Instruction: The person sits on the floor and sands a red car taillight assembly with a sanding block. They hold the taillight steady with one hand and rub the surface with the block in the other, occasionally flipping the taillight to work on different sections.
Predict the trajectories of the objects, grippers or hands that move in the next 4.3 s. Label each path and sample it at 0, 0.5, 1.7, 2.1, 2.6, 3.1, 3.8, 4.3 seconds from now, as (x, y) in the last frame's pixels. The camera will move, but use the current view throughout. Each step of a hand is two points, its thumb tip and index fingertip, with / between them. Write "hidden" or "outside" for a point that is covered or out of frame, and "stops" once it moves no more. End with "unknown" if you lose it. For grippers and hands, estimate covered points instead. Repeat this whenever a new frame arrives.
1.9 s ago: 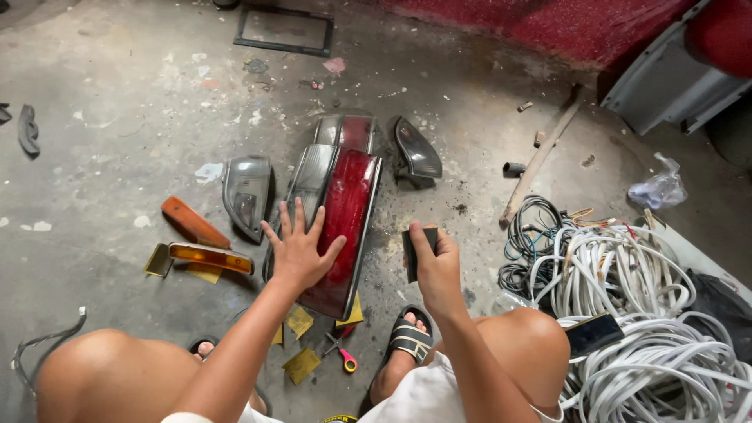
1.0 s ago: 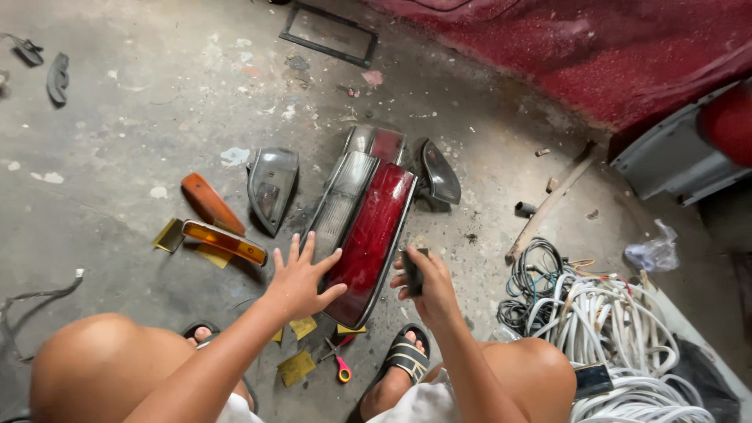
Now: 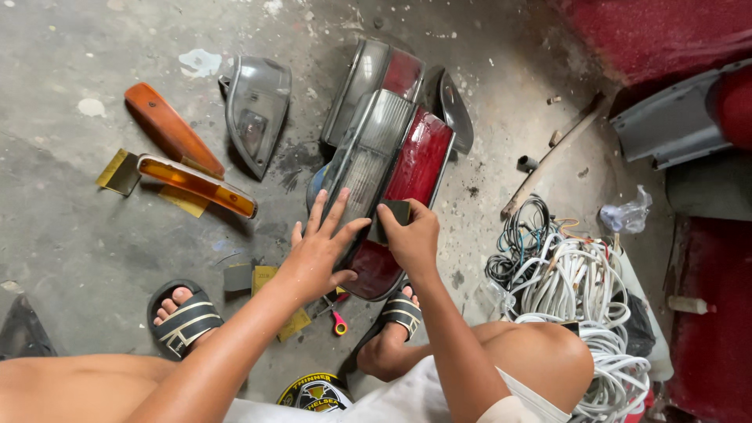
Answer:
dark sanding block: (390, 220) (393, 207) (411, 159) (401, 180) (387, 211) (413, 130) (409, 160) (414, 154)
left hand: (352, 276)/(368, 222) (354, 275)/(370, 223) (350, 278)/(352, 203) (351, 277)/(353, 203) (351, 278)/(351, 202) (352, 278)/(352, 204) (368, 276)/(358, 205) (372, 277)/(359, 207)
right hand: (387, 208)/(391, 214) (389, 195)/(393, 200) (391, 153)/(400, 156) (388, 172)/(397, 175) (382, 200)/(391, 205) (407, 122)/(416, 121) (401, 146)/(414, 162) (408, 139)/(418, 152)

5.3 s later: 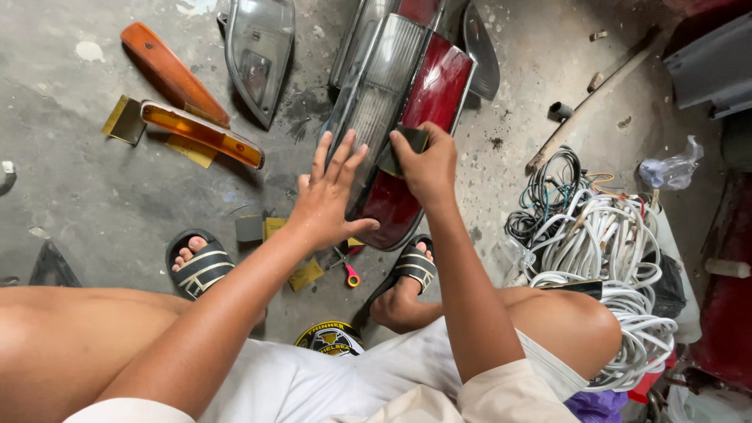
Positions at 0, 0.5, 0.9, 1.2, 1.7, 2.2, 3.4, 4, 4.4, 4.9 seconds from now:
dark sanding block: (402, 149) (422, 162) (388, 184) (383, 183) (389, 178) (392, 169) (380, 192) (400, 152) (377, 202) (381, 186)
left hand: (376, 228)/(367, 147) (349, 219)/(367, 152) (351, 220)/(368, 150) (352, 219)/(368, 149) (365, 231)/(368, 146) stops
right hand: (397, 135)/(408, 144) (411, 160)/(423, 153) (391, 189)/(376, 182) (395, 184)/(372, 175) (397, 178)/(378, 164) (398, 163)/(377, 157) (390, 190)/(366, 185) (406, 146)/(388, 137) (383, 201)/(360, 193) (382, 176)/(363, 173)

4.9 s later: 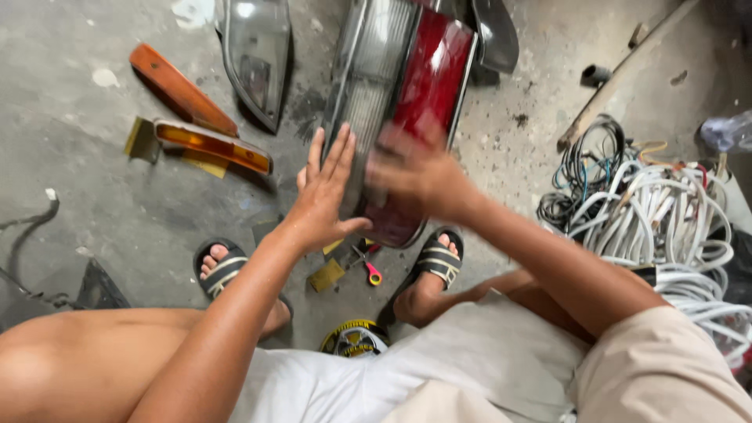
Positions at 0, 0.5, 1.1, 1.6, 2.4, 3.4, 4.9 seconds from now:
dark sanding block: (381, 186) (389, 159) (379, 187) (444, 130) (397, 118) (403, 110) (421, 84)
left hand: (367, 229)/(354, 137) (368, 230)/(355, 138) (368, 232)/(354, 140) (379, 167)/(325, 122) (375, 168)/(323, 110) (379, 173)/(355, 88) (380, 179)/(355, 95)
right hand: (382, 174)/(358, 174) (396, 154)/(377, 144) (391, 186)/(361, 178) (449, 116)/(438, 117) (380, 125)/(404, 124) (388, 109)/(425, 114) (400, 86)/(429, 95)

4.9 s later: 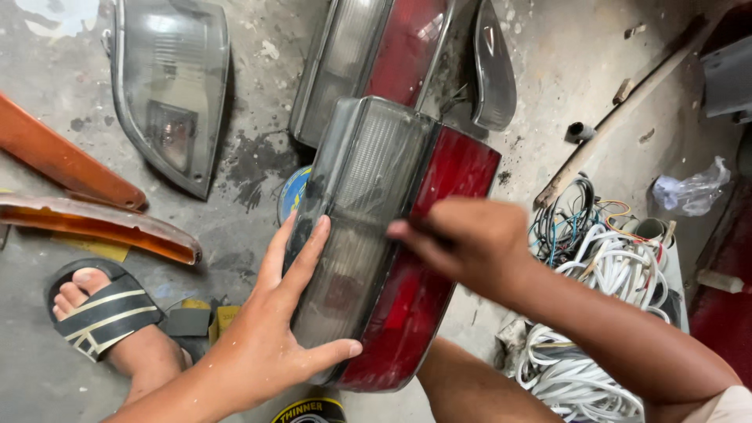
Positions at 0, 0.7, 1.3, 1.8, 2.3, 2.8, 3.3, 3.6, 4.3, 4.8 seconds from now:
dark sanding block: (425, 230) (379, 295) (402, 275) (421, 225) (445, 155) (460, 131) (463, 116) (461, 137) (467, 131) (430, 221)
left hand: (356, 351)/(325, 221) (355, 351)/(324, 221) (354, 349)/(321, 224) (380, 289)/(347, 168) (379, 290)/(342, 169) (378, 290)/(342, 170) (378, 288)/(342, 169) (377, 289)/(342, 172) (379, 285)/(343, 173) (359, 269)/(344, 173)
right hand: (395, 232)/(434, 244) (359, 304)/(416, 311) (372, 282)/(429, 284) (389, 226)/(436, 238) (409, 163)/(440, 186) (423, 126)/(446, 155) (433, 114)/(464, 145) (430, 131)/(458, 165) (434, 129)/(469, 162) (396, 219)/(454, 236)

